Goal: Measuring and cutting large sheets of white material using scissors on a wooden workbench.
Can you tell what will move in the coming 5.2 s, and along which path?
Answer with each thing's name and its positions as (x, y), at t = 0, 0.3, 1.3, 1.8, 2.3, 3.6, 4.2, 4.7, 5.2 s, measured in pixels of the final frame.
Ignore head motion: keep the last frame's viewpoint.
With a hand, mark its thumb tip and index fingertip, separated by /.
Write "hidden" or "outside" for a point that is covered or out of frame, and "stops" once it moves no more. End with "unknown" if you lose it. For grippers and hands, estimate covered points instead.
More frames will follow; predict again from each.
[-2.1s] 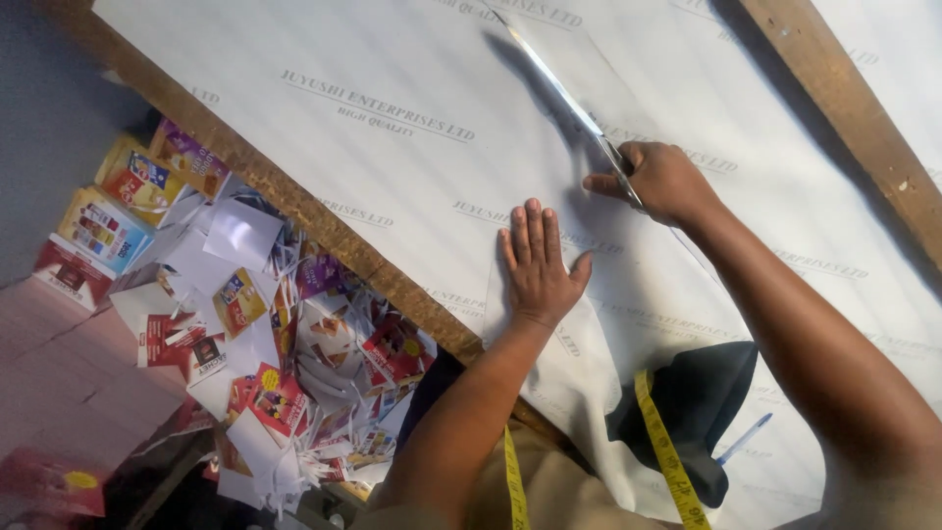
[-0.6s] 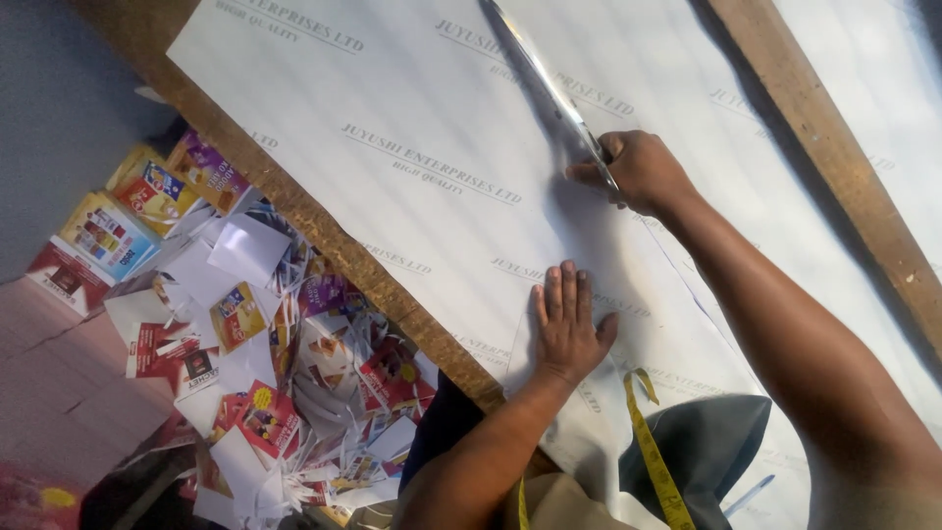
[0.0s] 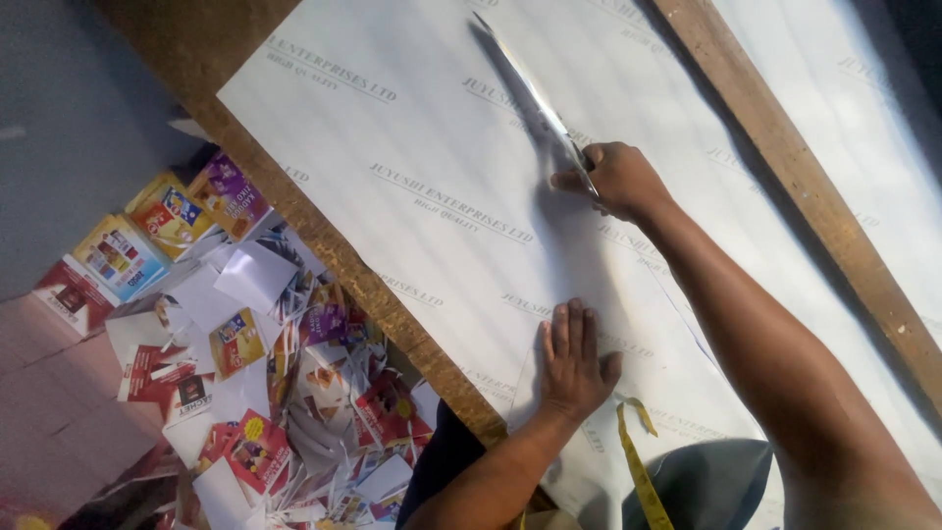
large metal scissors: (556, 128) (542, 106) (505, 55) (479, 23) (471, 9) outside outside stops
white sheet with black reverse: (471, 258) (471, 258) (471, 258) (471, 258) (471, 258) (502, 279) (537, 276) (645, 168) outside
left hand: (621, 353)/(590, 313) (618, 352)/(591, 313) (614, 352)/(584, 314) (612, 351)/(583, 314) (612, 350)/(585, 313) (516, 375)/(463, 364) (553, 350)/(526, 333) unknown
right hand: (555, 184)/(580, 190) (539, 163)/(567, 171) (507, 120)/(535, 124) (475, 86)/(509, 96) (473, 75)/(506, 82) outside outside outside outside

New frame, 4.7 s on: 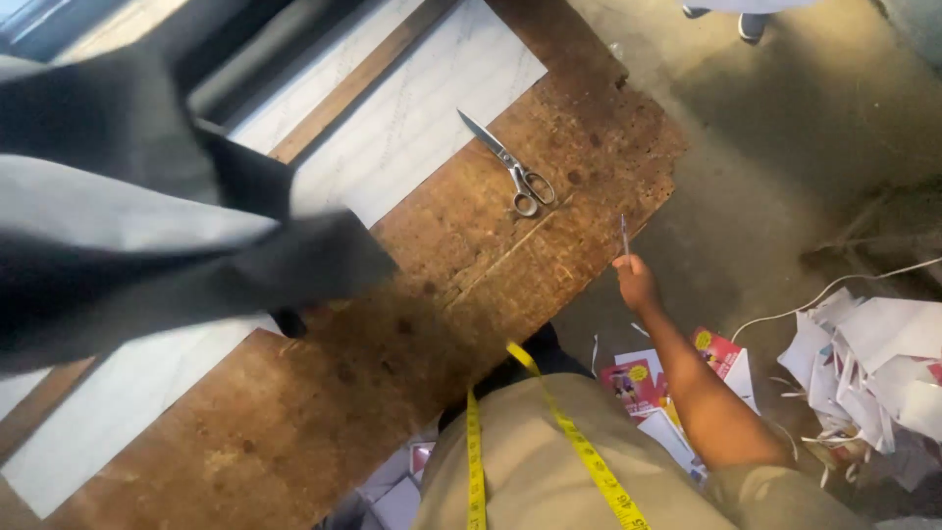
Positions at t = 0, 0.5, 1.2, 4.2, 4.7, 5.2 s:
blue ballpoint pen: (626, 241) (620, 334) outside hidden (158, 524) hidden
white sheet with black reverse: (243, 314) (116, 253) (91, 230) (91, 230) hidden hidden
white banner with printed lettering: (751, 4) (751, 4) (751, 4) (593, 59) (151, 265) (196, 351)
right hand: (621, 258)/(616, 260) (632, 345)/(625, 352) outside unknown

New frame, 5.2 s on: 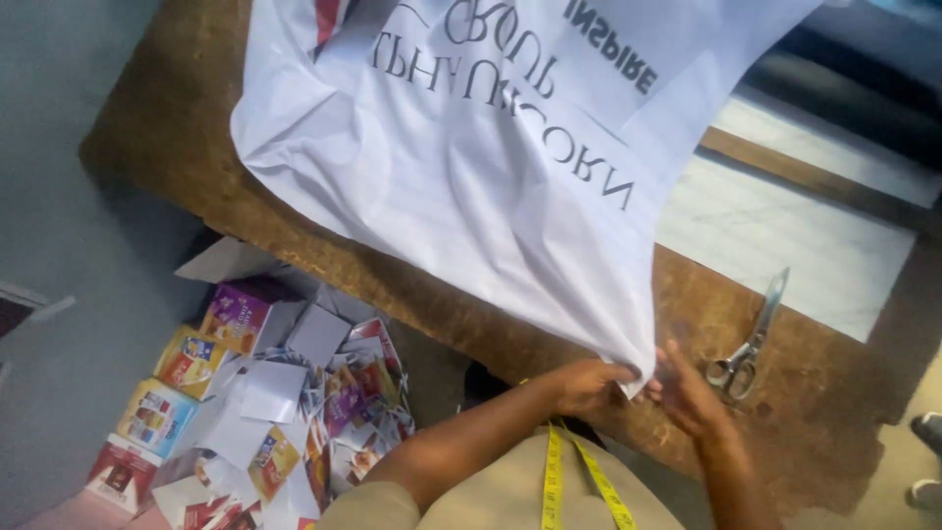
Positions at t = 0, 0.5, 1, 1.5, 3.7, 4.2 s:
blue ballpoint pen: hidden hidden hidden (729, 365) (759, 277) (791, 358)
white banner with printed lettering: (486, 118) (521, 155) (504, 205) (498, 244) (473, 223) (468, 217)
left hand: (640, 378)/(653, 379) (571, 348)/(583, 348) (416, 268)/(416, 261) (369, 290)/(347, 306) (303, 119)/(276, 94) (454, 271)/(448, 251)
right hand: (676, 341)/(637, 352) (721, 366)/(704, 358) (728, 377)/(729, 393) (715, 370)/(724, 390) (740, 290)/(745, 289) (789, 376)/(793, 378)

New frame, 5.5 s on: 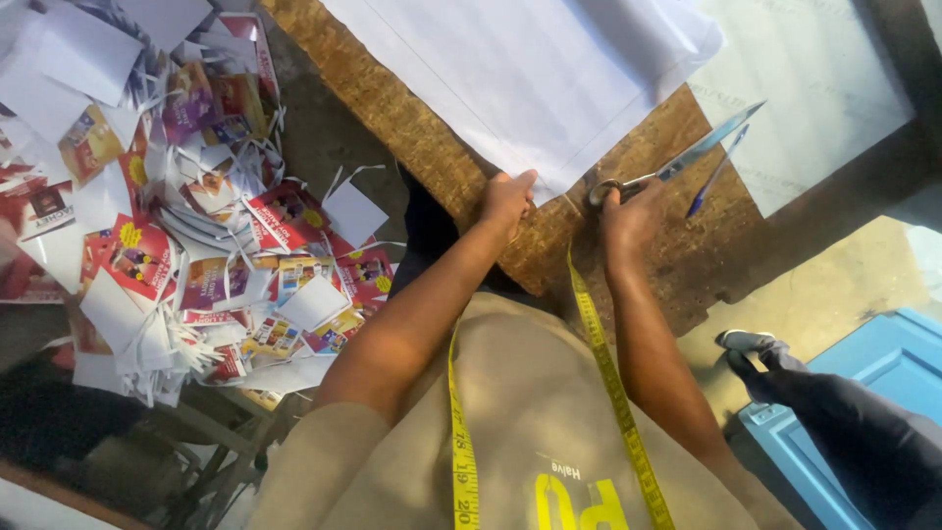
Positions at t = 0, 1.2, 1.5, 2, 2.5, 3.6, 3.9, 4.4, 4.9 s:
large metal scissors: (670, 169) (561, 267) (550, 263) (547, 261) (545, 264) (545, 262) (537, 254) (539, 250) (525, 242)
white banner with printed lettering: (537, 66) (531, 98) (534, 103) (537, 104) stops
left hand: (533, 171)/(529, 192) (507, 219)/(507, 229) (508, 223)/(510, 233) stops
right hand: (614, 192)/(641, 183) (577, 312)/(583, 308) (560, 307)/(573, 299) (555, 305)/(568, 296) (553, 306)/(566, 299) (560, 306)/(570, 300) (553, 298)/(561, 290) (557, 301)/(568, 295) (544, 288)/(556, 281)

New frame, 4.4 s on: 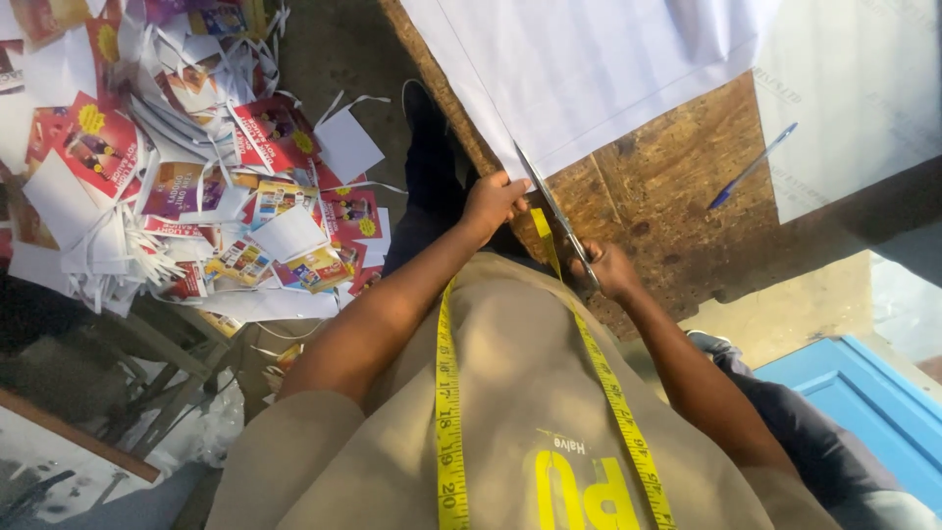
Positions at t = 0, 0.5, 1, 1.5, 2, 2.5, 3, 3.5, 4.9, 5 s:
large metal scissors: (558, 215) (549, 203) (547, 197) (540, 186) (538, 179) (527, 163) (519, 146) (510, 138) (488, 89) (489, 90)
white banner with printed lettering: (589, 62) (589, 61) (591, 57) (593, 51) (598, 44) (598, 31) (600, 29) (598, 19) outside outside
left hand: (529, 184)/(524, 197) (530, 184)/(527, 194) (529, 185)/(525, 196) (525, 186)/(522, 195) (526, 187)/(521, 196) (522, 190)/(521, 195) (521, 190)/(523, 196) (517, 191)/(521, 196) (514, 199)/(517, 204) (516, 201)/(519, 205)
right hand: (565, 270)/(576, 266) (557, 255)/(570, 250) (557, 253)/(571, 250) (547, 238)/(558, 232) (547, 235)/(559, 231) (533, 214)/(549, 214) (520, 196)/(536, 193) (511, 195)/(530, 194) (496, 150)/(514, 153) (496, 150)/(512, 154)

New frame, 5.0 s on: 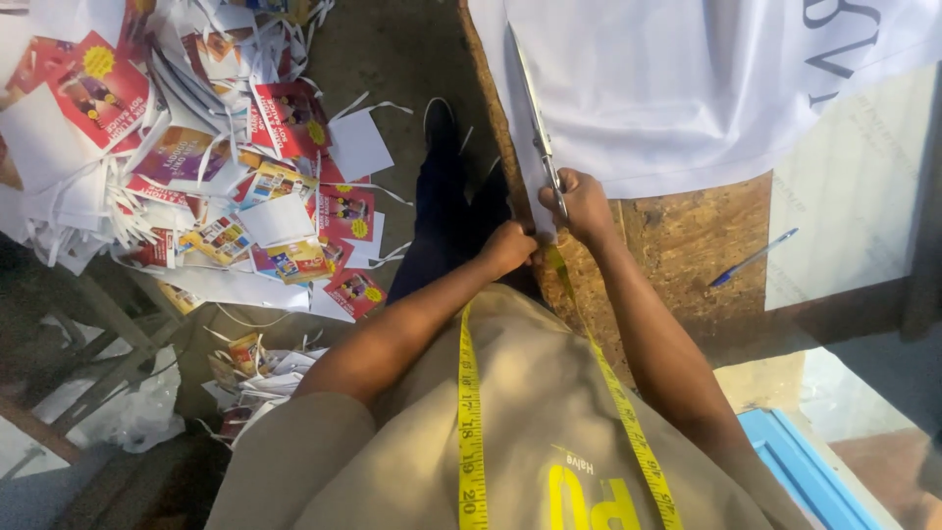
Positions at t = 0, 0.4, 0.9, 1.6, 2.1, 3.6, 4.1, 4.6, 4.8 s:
large metal scissors: (543, 140) (570, 226) (598, 251) (539, 119) (533, 95) (528, 100) (519, 61) (519, 56) (515, 45)
white banner with printed lettering: (662, 81) (669, 82) (685, 90) (672, 40) (662, 28) (663, 21) (663, 17) (662, 3) (663, 6)
left hand: (543, 245)/(542, 248) (500, 211)/(500, 214) (469, 185)/(450, 168) (500, 82)/(492, 91) (508, 84)/(501, 94) (499, 86)/(491, 98) stops
right hand: (537, 196)/(551, 202) (585, 284)/(587, 293) (605, 309)/(603, 305) (534, 178)/(546, 182) (523, 154)/(532, 156) (527, 157)/(535, 162) (515, 125)/(524, 129) (509, 120)/(522, 124) (514, 100)/(526, 105)

